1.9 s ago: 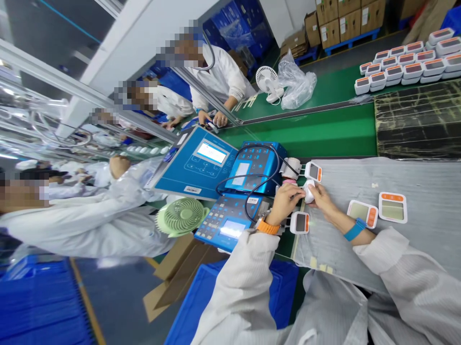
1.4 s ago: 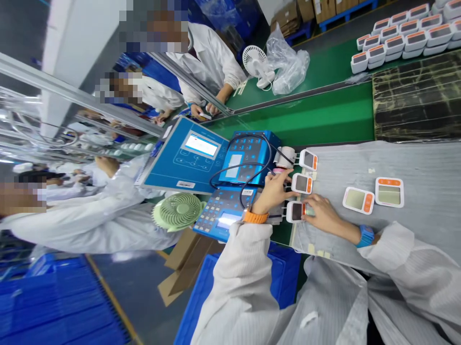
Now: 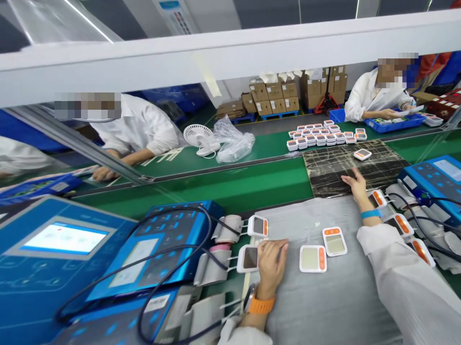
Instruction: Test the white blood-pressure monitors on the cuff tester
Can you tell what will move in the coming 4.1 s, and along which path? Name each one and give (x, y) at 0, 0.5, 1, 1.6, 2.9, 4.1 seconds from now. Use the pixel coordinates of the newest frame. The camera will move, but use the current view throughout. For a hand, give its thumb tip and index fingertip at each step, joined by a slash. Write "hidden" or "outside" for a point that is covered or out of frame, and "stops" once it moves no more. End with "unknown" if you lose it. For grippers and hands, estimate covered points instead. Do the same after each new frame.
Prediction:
white blood-pressure monitor: (313, 259) (313, 259) (315, 257) (266, 291) (254, 299) (253, 298)
left hand: (284, 245)/(289, 242) (291, 244)/(293, 248) (259, 269)/(266, 267) (239, 301)/(242, 304) (240, 299)/(244, 303) (241, 311)/(247, 314)
right hand: (346, 177)/(346, 168) (323, 223)/(320, 221) (324, 256)/(322, 249) (278, 310)/(262, 281) (261, 324)/(250, 287) (258, 324)/(248, 285)

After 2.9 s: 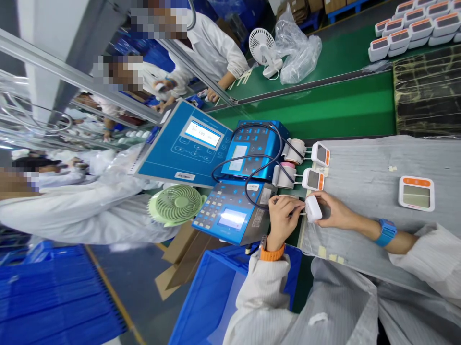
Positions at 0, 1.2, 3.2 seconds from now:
right hand: (316, 224)/(309, 198) (314, 223)/(308, 196) (427, 138)/(412, 132)

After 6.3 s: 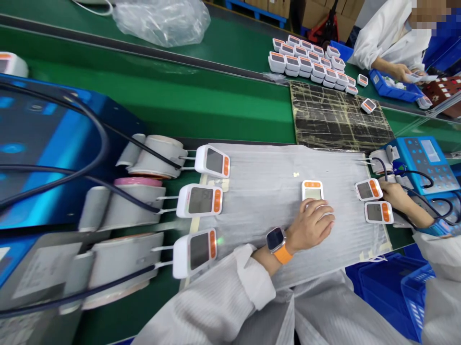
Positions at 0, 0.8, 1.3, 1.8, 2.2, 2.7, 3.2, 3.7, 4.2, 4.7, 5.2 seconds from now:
white blood-pressure monitor: (312, 192) (312, 192) (313, 194) (321, 187) (351, 162) (349, 164) (349, 163) (349, 163) (350, 163) (353, 162) (359, 162)
white blood-pressure monitor: (367, 161) (361, 126) (361, 113) (361, 113) (361, 113) (361, 113) hidden hidden hidden hidden hidden
left hand: (333, 222)/(333, 220) (331, 221)/(333, 220) (325, 206)/(310, 184) (319, 200)/(326, 174) (354, 174)/(353, 150) (355, 176)/(347, 155) (361, 175)/(351, 156) (361, 175)/(351, 156) (364, 175)/(353, 155) (359, 175)/(354, 159) (319, 173)/(309, 158)

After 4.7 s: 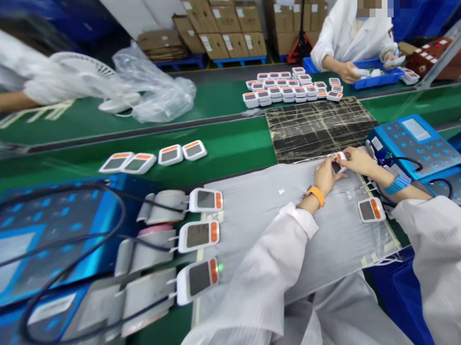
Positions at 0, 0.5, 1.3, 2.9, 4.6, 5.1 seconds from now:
white blood-pressure monitor: (170, 154) (170, 154) (170, 154) (225, 146) (279, 206) (279, 206)
white blood-pressure monitor: (116, 162) (116, 162) (116, 162) (116, 162) (286, 178) (301, 178)
left hand: (346, 174)/(338, 159) (304, 183)/(292, 172) (305, 182)/(284, 168) (290, 172)/(274, 160) (253, 155)/(250, 155) unknown
right hand: (341, 157)/(342, 155) (345, 157)/(347, 156) (285, 167)/(277, 164) (240, 156)/(235, 141) (283, 193)/(277, 168) (363, 184)/(349, 171)

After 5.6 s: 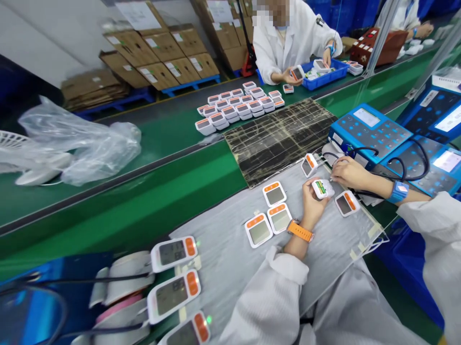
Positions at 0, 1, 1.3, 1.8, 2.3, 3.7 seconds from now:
white blood-pressure monitor: (347, 203) (347, 203) (347, 203) (347, 203) (353, 199) (299, 106)
left hand: (334, 198)/(316, 181) (337, 197)/(321, 177) (338, 196)/(321, 177) (340, 192)/(327, 173) (353, 217)/(343, 193) (288, 196)/(275, 185)
right hand: (333, 178)/(333, 182) (334, 186)/(334, 189) (333, 184)/(334, 188) (336, 181)/(335, 186) (360, 200)/(352, 197) (278, 137)/(277, 135)

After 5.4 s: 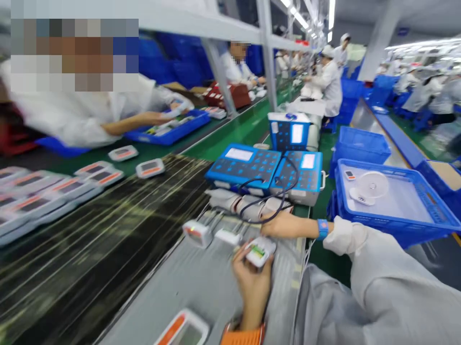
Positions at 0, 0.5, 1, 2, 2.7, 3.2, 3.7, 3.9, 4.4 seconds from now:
white blood-pressure monitor: (260, 252) (263, 249) (264, 248) (264, 246) (266, 246) (271, 233) (258, 248) (257, 253) hidden
left hand: (272, 254)/(250, 250) (276, 254)/(251, 246) (277, 252)/(252, 244) (277, 249)/(254, 240) (277, 248)/(255, 239) (282, 238)/(255, 229) (286, 304)/(270, 302) outside unknown

